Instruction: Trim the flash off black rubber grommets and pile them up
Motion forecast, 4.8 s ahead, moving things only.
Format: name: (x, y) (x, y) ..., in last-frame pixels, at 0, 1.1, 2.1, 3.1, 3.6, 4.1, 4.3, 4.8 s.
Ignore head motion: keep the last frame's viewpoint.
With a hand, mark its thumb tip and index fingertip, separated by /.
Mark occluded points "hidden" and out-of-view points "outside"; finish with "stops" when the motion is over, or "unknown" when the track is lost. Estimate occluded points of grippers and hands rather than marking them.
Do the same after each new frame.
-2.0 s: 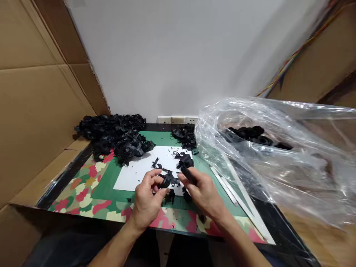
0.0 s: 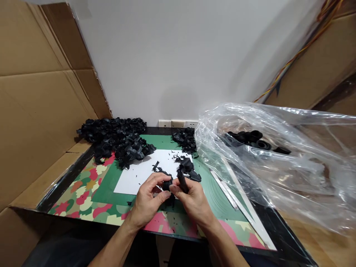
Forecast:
black rubber grommet: (166, 185) (159, 191) (165, 186) (161, 182) (160, 184) (156, 183) stops
black-handled trimming tool: (182, 182) (196, 173) (167, 192) (167, 189) (194, 173) (192, 180) (197, 177) (198, 177)
left hand: (170, 191)/(172, 179) (160, 186)/(163, 182) (172, 180)/(171, 184) (158, 177)/(162, 178) (158, 188)/(164, 179) (157, 183)/(160, 176) (153, 185)/(158, 179) (149, 184)/(161, 176)
right hand: (170, 186)/(174, 192) (192, 176)/(191, 178) (174, 183)/(169, 186) (172, 188)/(168, 190) (181, 175)/(186, 182) (183, 179)/(183, 176) (191, 174)/(189, 176) (189, 176)/(189, 182)

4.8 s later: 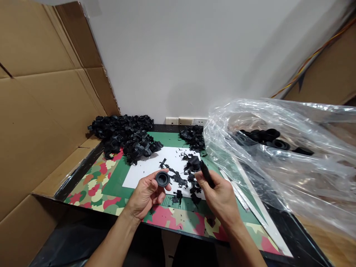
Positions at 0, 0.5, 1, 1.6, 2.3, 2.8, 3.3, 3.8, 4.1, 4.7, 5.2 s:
black rubber grommet: (162, 179) (163, 180) (165, 182) (166, 183) (169, 184) (168, 183) (167, 183) (170, 186) (169, 188) (169, 190) (169, 191)
black-handled trimming tool: (206, 174) (212, 171) (214, 171) (195, 179) (184, 182) (184, 181) (183, 181) (189, 179) (187, 179) (216, 192) (209, 189)
left hand: (157, 179)/(168, 172) (158, 178)/(168, 174) (163, 183)/(169, 174) (162, 183)/(171, 176) (177, 192)/(171, 175) (170, 186)/(171, 177) (168, 185)/(169, 180) (168, 185)/(173, 181) (171, 187)/(172, 185) (171, 188)/(174, 189) (171, 190)/(175, 190)
right hand: (197, 173)/(196, 179) (204, 170)/(200, 174) (209, 171)/(204, 171) (186, 179)/(182, 179) (174, 185)/(172, 186) (172, 185)/(171, 188) (173, 182)/(174, 190) (176, 178)/(179, 188) (174, 182)/(179, 193) (197, 190)/(192, 186) (191, 187)/(187, 186)

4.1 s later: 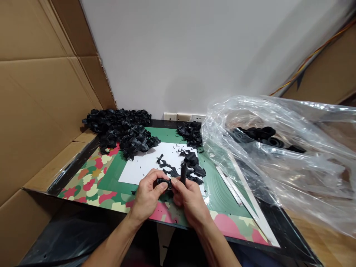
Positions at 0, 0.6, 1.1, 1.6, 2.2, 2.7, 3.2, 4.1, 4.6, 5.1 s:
black rubber grommet: (165, 183) (165, 185) (165, 186) (167, 191) (165, 189) (166, 190) (165, 190) (167, 190) (168, 188) (170, 190)
black-handled trimming tool: (184, 174) (211, 188) (205, 184) (241, 194) (205, 187) (207, 191) (221, 182) (199, 186) (204, 186) (234, 185)
left hand: (167, 182)/(168, 181) (167, 183)/(170, 184) (167, 185)/(171, 186) (170, 192)/(173, 192) (168, 188)/(172, 186) (172, 188)/(173, 188) (167, 189)/(170, 186) (170, 191)/(175, 184) (170, 190)/(168, 186) (172, 191)/(169, 188)
right hand: (171, 178)/(174, 188) (193, 185)/(188, 182) (186, 182)/(183, 182) (208, 176)/(207, 178) (185, 185)/(183, 184) (185, 189)/(182, 189) (204, 177)/(199, 176) (180, 186)/(178, 186) (184, 185)/(181, 186) (204, 171)/(202, 171)

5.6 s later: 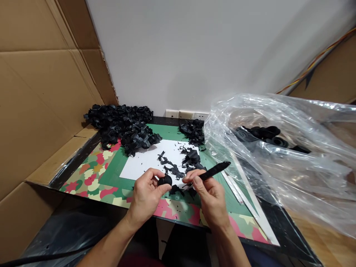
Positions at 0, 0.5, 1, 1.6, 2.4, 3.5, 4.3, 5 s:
black-handled trimming tool: (209, 174) (185, 184) (187, 178) (188, 175) (210, 182) (225, 175) (187, 174) (207, 178)
left hand: (169, 184)/(163, 177) (167, 169)/(164, 180) (172, 187)/(173, 174) (169, 180)/(166, 177) (168, 183)/(169, 181) (168, 185)/(168, 182) (165, 182)/(165, 177) (164, 179)/(162, 179)
right hand: (194, 176)/(189, 180) (174, 181)/(173, 191) (176, 178)/(175, 185) (173, 176)/(172, 183) (186, 181)/(182, 180) (199, 167)/(196, 167) (169, 179)/(169, 187) (185, 176)/(182, 177)

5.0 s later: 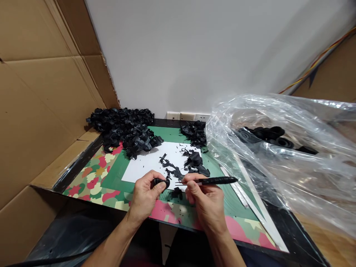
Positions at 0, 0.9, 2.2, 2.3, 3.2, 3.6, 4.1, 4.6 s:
black rubber grommet: (161, 183) (163, 186) (166, 188) (166, 188) (167, 190) (168, 191) stops
black-handled trimming tool: (210, 181) (204, 182) (205, 185) (204, 185) (202, 185) (206, 195) (225, 184) (206, 189)
left hand: (166, 182)/(164, 182) (167, 184)/(168, 185) (171, 188)/(171, 186) (171, 188)/(172, 186) (171, 190)/(172, 187) (174, 192)/(174, 190) stops
right hand: (187, 179)/(184, 180) (179, 182)/(176, 185) (182, 183)/(180, 184) (181, 183)/(179, 183) (181, 184)/(178, 184) (179, 188)/(176, 190) (197, 179)/(195, 177) (181, 188)/(179, 188)

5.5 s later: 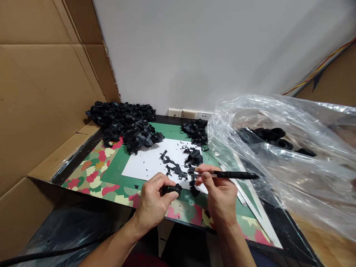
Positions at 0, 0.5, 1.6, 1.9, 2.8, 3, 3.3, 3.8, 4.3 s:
black rubber grommet: (171, 190) (166, 179) (166, 175) (166, 175) (172, 175) (168, 174) (171, 173) (190, 168) (202, 167)
black-handled trimming tool: (228, 175) (216, 172) (181, 167) (182, 166) (186, 164) (188, 166) (184, 168) (206, 163) (223, 162)
left hand: (175, 191)/(176, 188) (171, 184)/(170, 175) (170, 178)/(166, 170) (169, 178)/(166, 169) (174, 182)/(172, 170) (171, 170)/(169, 176) (171, 168)/(169, 180) (174, 163)/(172, 169) (184, 161)/(179, 162)
right hand: (204, 169)/(201, 169) (195, 173)/(192, 178) (172, 173)/(172, 180) (173, 173)/(173, 180) (177, 168)/(179, 178) (178, 169)/(175, 174) (172, 174)/(174, 178) (195, 168)/(199, 177) (211, 164)/(211, 173)

